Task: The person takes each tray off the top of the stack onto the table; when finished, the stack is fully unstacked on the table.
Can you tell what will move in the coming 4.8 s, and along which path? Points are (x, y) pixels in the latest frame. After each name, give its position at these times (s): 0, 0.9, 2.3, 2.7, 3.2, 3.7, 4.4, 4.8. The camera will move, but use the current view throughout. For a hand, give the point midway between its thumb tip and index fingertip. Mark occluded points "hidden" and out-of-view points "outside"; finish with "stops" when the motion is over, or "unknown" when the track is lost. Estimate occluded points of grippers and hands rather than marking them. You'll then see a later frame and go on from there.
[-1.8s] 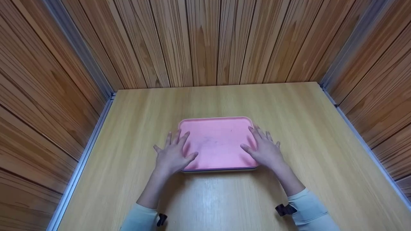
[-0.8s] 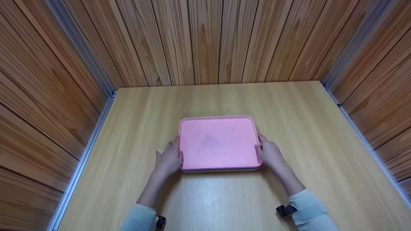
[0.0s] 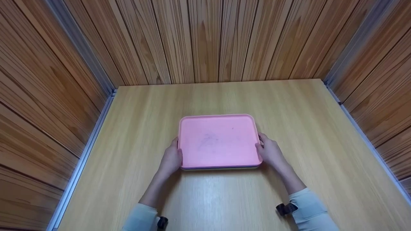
pink tray: (219, 141) (215, 139) (199, 139) (191, 138) (178, 138) (168, 138) (155, 140) (147, 140)
left hand: (182, 143) (177, 140) (161, 143) (154, 143) (140, 145) (130, 148) (119, 150) (112, 151)

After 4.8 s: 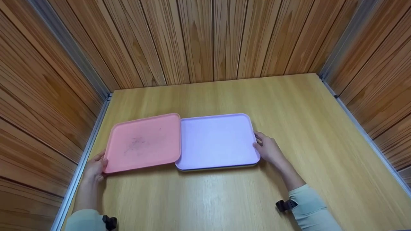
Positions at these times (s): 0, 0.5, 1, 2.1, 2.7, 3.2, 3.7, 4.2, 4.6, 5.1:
lavender tray: (216, 141) (216, 141) (216, 141) (216, 141) (216, 141) (216, 140) (218, 140) (221, 139) stops
right hand: (257, 138) (257, 137) (257, 137) (257, 142) (258, 143) (258, 142) (261, 141) (263, 141) (265, 141) (268, 140)

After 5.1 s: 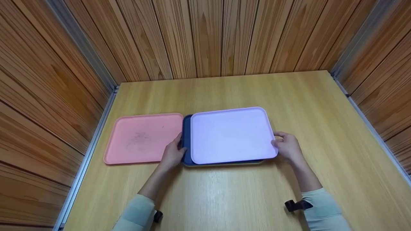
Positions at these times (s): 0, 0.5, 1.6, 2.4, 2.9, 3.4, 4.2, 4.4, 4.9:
lavender tray: (232, 135) (233, 129) (227, 112) (223, 105) (222, 103) (219, 101) (217, 97) stops
right hand: (276, 138) (276, 132) (267, 116) (262, 108) (259, 105) (257, 104) (255, 103) stops

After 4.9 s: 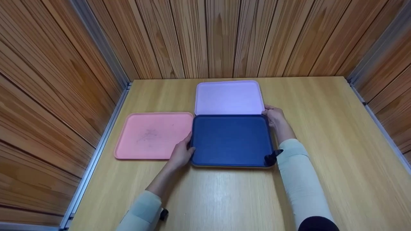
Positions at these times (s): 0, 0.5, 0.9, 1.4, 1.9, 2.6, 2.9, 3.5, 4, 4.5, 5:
navy blue tray: (232, 140) (232, 140) (232, 140) (232, 140) (232, 140) (232, 140) (232, 140) (233, 140) (237, 139) (237, 139) (241, 139)
right hand: (266, 109) (268, 108) (270, 112) (269, 120) (270, 129) (272, 140) (272, 142) (274, 141) (277, 139) (278, 144) (285, 147)

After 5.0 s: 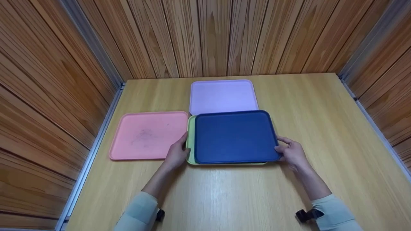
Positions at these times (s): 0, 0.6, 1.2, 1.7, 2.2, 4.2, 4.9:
navy blue tray: (236, 137) (257, 128) (271, 124) (280, 121) (279, 119) (298, 113) (296, 112)
right hand: (279, 143) (298, 141) (311, 135) (319, 131) (323, 132) (343, 127) (338, 126)

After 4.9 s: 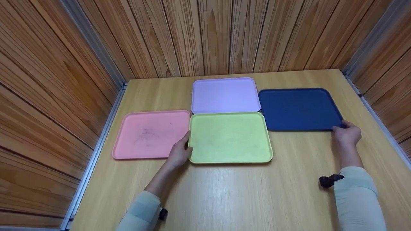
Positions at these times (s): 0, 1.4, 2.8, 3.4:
right hand: (342, 123) (294, 131) (269, 139) (272, 138)

